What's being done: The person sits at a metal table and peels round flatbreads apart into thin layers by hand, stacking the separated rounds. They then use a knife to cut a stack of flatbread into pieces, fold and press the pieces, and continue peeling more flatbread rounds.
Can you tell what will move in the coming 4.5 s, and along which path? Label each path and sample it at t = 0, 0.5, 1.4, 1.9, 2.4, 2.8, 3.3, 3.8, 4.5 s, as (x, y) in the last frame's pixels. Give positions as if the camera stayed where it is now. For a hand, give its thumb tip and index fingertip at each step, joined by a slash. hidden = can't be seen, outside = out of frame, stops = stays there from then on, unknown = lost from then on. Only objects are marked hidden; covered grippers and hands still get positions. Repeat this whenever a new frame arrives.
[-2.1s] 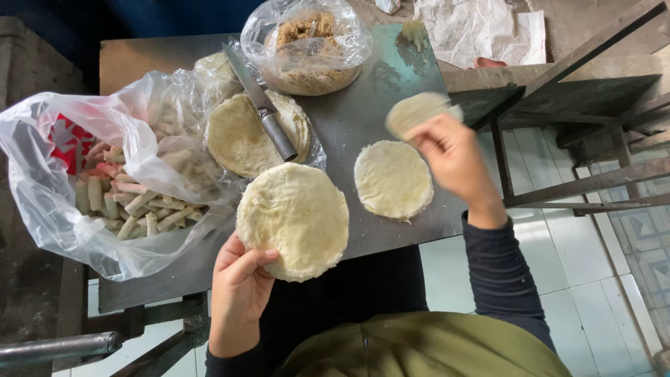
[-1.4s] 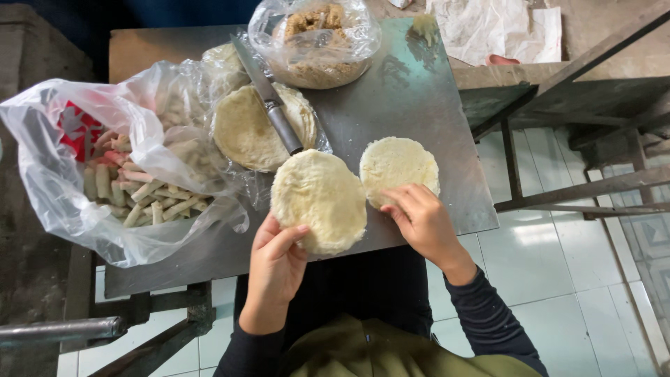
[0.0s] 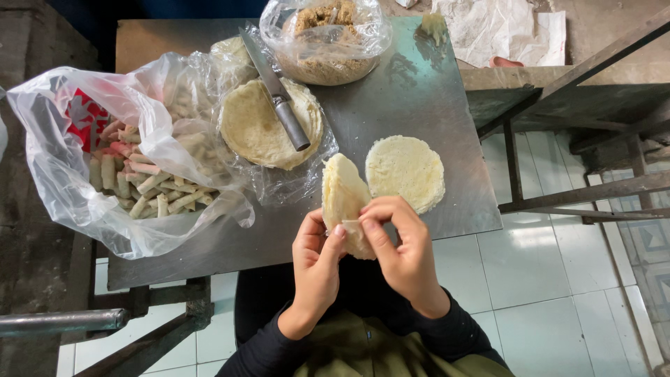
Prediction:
stack of round flatbreads: (344, 201) (340, 200) (361, 230) (378, 236) (294, 196) (302, 188) (329, 185) (344, 192) (338, 201)
thin round flatbread layer: hidden hidden (386, 227) (423, 226) (446, 133) (406, 165) (407, 165) (401, 170) (401, 170)
left hand: (339, 228)/(340, 214) (338, 231)/(332, 229) (353, 245)/(366, 224) (343, 242)/(365, 223) (252, 217)/(266, 193) (267, 206)/(279, 185) (296, 200)/(311, 185) (314, 200)/(337, 185) (338, 234)/(324, 205)
right hand: (369, 220)/(367, 219) (358, 229)/(362, 222) (402, 206)/(394, 207) (441, 192)/(432, 203) (420, 159)/(421, 156) (402, 186)/(387, 172) (395, 187)/(389, 175) (346, 235)/(352, 208) (361, 234)/(357, 232)

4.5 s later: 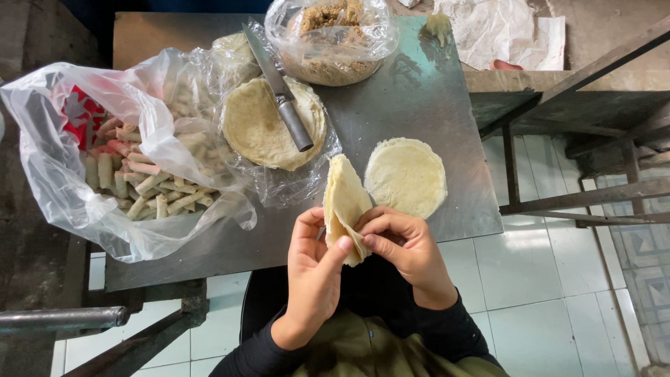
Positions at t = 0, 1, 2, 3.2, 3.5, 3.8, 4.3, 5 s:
stack of round flatbreads: (343, 207) (293, 196) (334, 195) (347, 213) (353, 216) (343, 221) (341, 227) (306, 162)
thin round flatbread layer: hidden hidden hidden hidden hidden (371, 233) (396, 214) (428, 179)
left hand: (344, 241)/(329, 211) (278, 228)/(260, 195) (327, 223)/(322, 210) (343, 229)/(338, 216) (344, 238)/(341, 224) (351, 251)/(335, 216) (314, 228)/(332, 213) (265, 161)/(283, 144)
right hand: (366, 241)/(362, 239) (421, 151)/(426, 147) (340, 228)/(339, 216) (366, 227)/(360, 220) (370, 217)/(366, 211) (358, 219)/(352, 224) (412, 176)/(395, 171) (412, 168)/(412, 164)

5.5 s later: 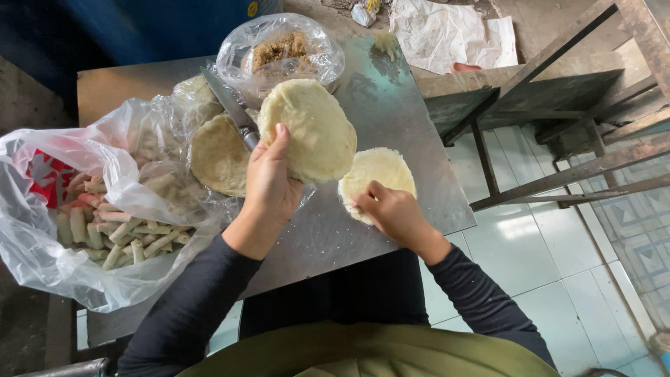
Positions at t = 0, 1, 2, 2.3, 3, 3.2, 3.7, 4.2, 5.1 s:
stack of round flatbreads: (308, 131) (300, 134) (311, 140) (318, 147) (311, 143) (313, 143) (318, 145) (319, 143) (342, 196)
thin round flatbread layer: (377, 184) (367, 181) (354, 180) stops
left hand: (279, 125)/(294, 116) (276, 133)/(290, 124) (279, 145)/(318, 136) (322, 174)/(318, 141) (321, 170)/(314, 138) (320, 168)/(316, 137) (323, 176)/(319, 135) (320, 163)/(320, 135) (335, 174)/(344, 162)
right hand: (357, 208)/(359, 201) (361, 162)/(365, 137) (315, 180)/(319, 169) (335, 162)/(331, 163) (337, 170)/(332, 170) (335, 171)/(332, 171) (337, 166)/(337, 171) (329, 168)/(330, 160) (356, 146)/(359, 147)

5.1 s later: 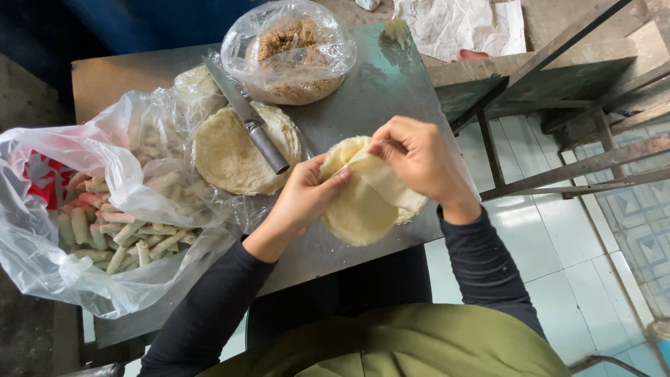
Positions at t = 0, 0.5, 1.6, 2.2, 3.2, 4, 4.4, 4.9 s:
stack of round flatbreads: (356, 196) (329, 201) (297, 124) (299, 124) (328, 139) (345, 154) (315, 128) (318, 130)
thin round flatbread layer: (387, 176) (441, 114) (388, 182) (385, 180) (392, 183) (392, 183) (392, 183) hidden
thin round flatbread layer: hidden hidden hidden hidden hidden (392, 121) (435, 123) (389, 178)
left hand: (349, 173)/(357, 160) (325, 179)/(337, 167) (274, 124)/(278, 106) (278, 125)/(280, 108) (290, 135)/(315, 127) (302, 137)/(327, 138) (268, 125)/(296, 118) (274, 126)/(301, 121)
right hand: (372, 145)/(375, 145) (452, 75)/(455, 84) (403, 152)/(410, 146) (399, 147)/(405, 144) (363, 204)/(373, 180) (430, 127)/(417, 114) (428, 154)/(418, 148) (407, 210)/(385, 198)

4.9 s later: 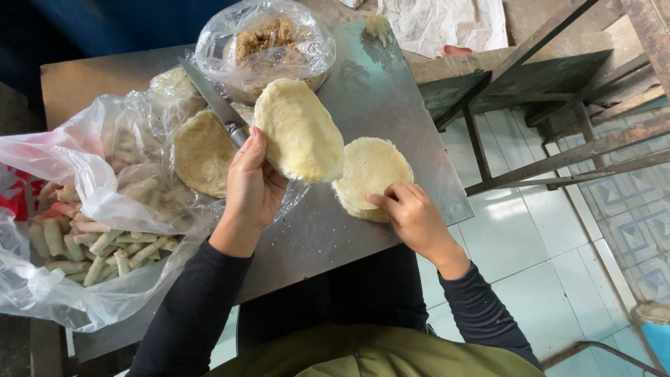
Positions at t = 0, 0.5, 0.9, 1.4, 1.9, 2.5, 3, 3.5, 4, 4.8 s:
stack of round flatbreads: (298, 131) (321, 147) (321, 150) (329, 150) (323, 144) (324, 144) (330, 159) (319, 157) (280, 122) (305, 141)
thin round flatbread layer: hidden hidden hidden hidden hidden hidden (352, 158) (346, 153) (453, 127) (372, 179)
left hand: (252, 127)/(281, 122) (285, 144)/(311, 138) (290, 149)/(325, 147) (329, 179)/(331, 138) (332, 180)/(330, 142) (319, 177)/(321, 139) (314, 169)/(324, 138) (299, 157)/(319, 146) (223, 128)/(265, 107) (240, 147)/(309, 133)
right hand: (392, 208)/(369, 197) (366, 217)/(371, 184) (334, 186)/(332, 176) (345, 176)/(341, 178) (338, 172)/(336, 174) (342, 163)/(335, 169) (372, 146)/(351, 139) (347, 146)/(343, 142) (449, 109)/(441, 103) (351, 204)/(357, 183)

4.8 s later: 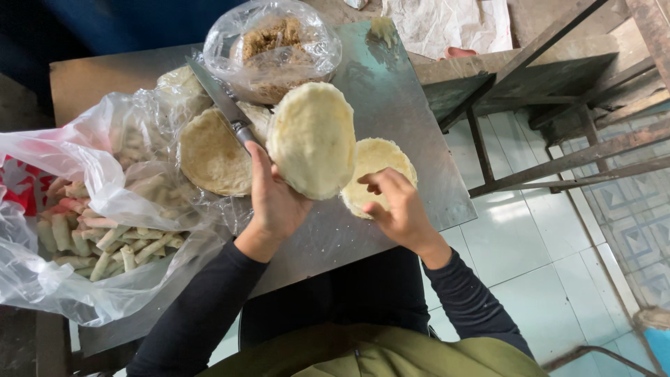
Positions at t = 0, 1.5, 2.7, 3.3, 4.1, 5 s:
stack of round flatbreads: (311, 140) (338, 165) (339, 167) (330, 167) (339, 187) (322, 179)
left hand: (246, 145)/(315, 133) (338, 185)/(347, 164) (324, 174)/(339, 158) (315, 166)/(324, 157) (341, 189)/(343, 150) (328, 171)/(324, 151)
right hand: (355, 203)/(362, 182) (352, 180)/(345, 177) (360, 156)/(359, 157) (356, 167)/(350, 163) (343, 171)/(342, 164) (335, 160)/(318, 154)

